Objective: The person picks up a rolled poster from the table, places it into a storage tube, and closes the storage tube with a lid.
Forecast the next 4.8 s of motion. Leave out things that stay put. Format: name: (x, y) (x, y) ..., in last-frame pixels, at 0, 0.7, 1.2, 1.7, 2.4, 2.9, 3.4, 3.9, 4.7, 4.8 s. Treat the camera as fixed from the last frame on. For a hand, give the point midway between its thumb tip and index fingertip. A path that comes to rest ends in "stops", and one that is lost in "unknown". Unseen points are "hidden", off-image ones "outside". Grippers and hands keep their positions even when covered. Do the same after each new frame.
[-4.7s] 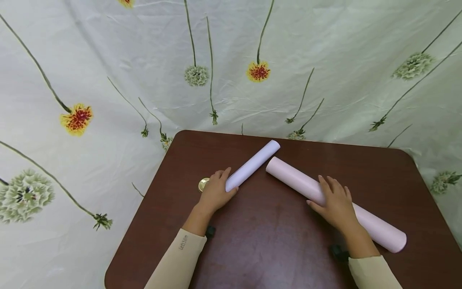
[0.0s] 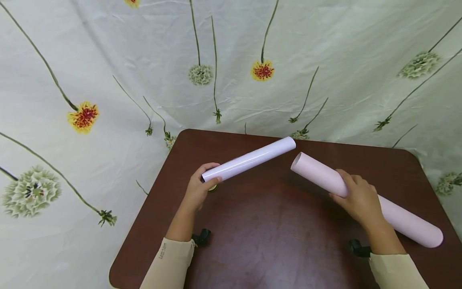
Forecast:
rolled white poster: (249, 161) (254, 170) (254, 172) (252, 170) (252, 171) (254, 171) (255, 172) (256, 173) stops
left hand: (211, 172) (213, 176) (210, 174) (204, 167) (201, 164) (202, 164) stops
right hand: (325, 183) (329, 182) (328, 184) (326, 185) (323, 187) (323, 188) (320, 189) (318, 189) stops

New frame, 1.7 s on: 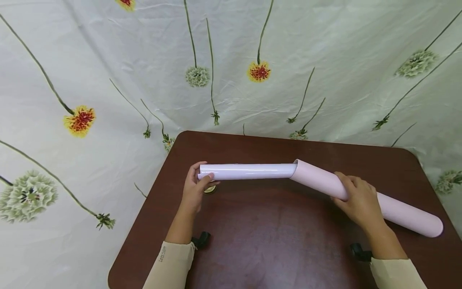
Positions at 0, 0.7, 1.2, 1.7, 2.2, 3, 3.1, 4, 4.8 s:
rolled white poster: (250, 171) (250, 172) (252, 173) (253, 174) (254, 174) (256, 175) (257, 175) (261, 177) (264, 178)
pink storage tube: (362, 197) (359, 198) (358, 197) (357, 199) (355, 199) (352, 198) (352, 199) (348, 199) (345, 199)
right hand: (325, 186) (322, 187) (321, 189) (319, 189) (317, 189) (314, 190) (314, 190) (310, 190) (308, 190)

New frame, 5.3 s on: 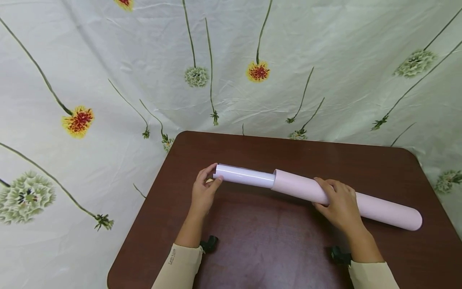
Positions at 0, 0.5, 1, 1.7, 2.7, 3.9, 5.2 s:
rolled white poster: (264, 179) (266, 181) (265, 182) (263, 182) (257, 183) (252, 186) (252, 187)
pink storage tube: (343, 199) (341, 199) (340, 199) (337, 198) (331, 199) (327, 200) (323, 200)
right hand: (305, 191) (303, 191) (302, 191) (299, 192) (294, 192) (290, 193) (286, 195)

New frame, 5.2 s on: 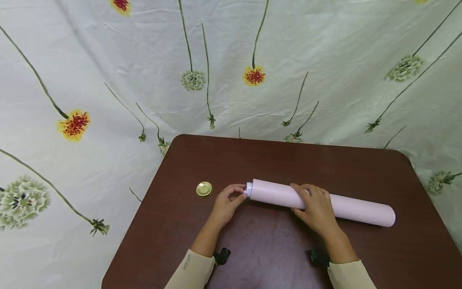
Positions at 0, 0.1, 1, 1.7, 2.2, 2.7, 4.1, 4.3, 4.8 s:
round gold lid: (204, 189) (204, 189) (204, 189) (204, 189) (204, 189) (205, 188) (215, 187) (220, 187) (229, 188)
left hand: (237, 195) (238, 195) (240, 200) (238, 196) (214, 185) (198, 186) (207, 186) (211, 185) (220, 188)

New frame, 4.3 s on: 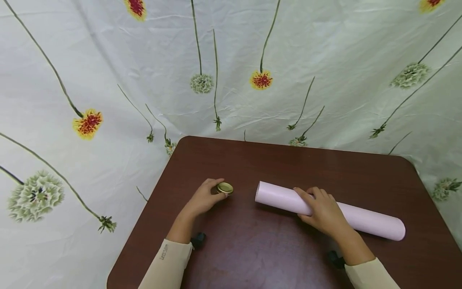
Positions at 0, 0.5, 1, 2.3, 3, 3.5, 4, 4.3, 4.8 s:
pink storage tube: (326, 210) (324, 209) (323, 209) (321, 210) (320, 210) (319, 210) (314, 210) stops
round gold lid: (225, 188) (235, 189) (241, 190) (249, 191) (251, 191) (251, 191) (246, 192) stops
left hand: (217, 186) (225, 189) (233, 189) (240, 190) (243, 189) (243, 188) (248, 187) stops
right hand: (287, 201) (286, 201) (285, 200) (284, 201) (283, 202) (281, 202) (277, 203) stops

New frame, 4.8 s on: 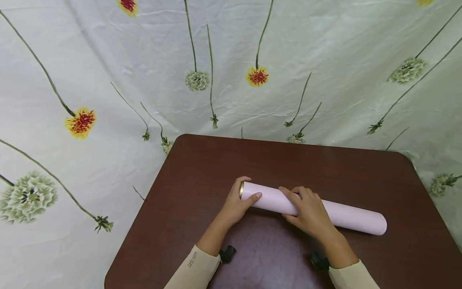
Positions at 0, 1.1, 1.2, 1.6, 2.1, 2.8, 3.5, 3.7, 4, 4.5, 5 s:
pink storage tube: (310, 207) (309, 207) (309, 207) (307, 203) (298, 197) (288, 188) (282, 186) (280, 186) (279, 190) stops
round gold lid: (242, 190) (241, 191) (241, 191) (238, 187) (230, 185) (219, 182) (213, 181) hidden hidden hidden hidden
left hand: (247, 186) (245, 188) (245, 187) (243, 184) (232, 181) (221, 178) (211, 176) (211, 175) (212, 179) stops
right hand: (272, 201) (269, 201) (269, 201) (273, 197) (294, 187) (327, 180) (335, 184) (333, 185) (328, 189) (327, 192) (327, 193)

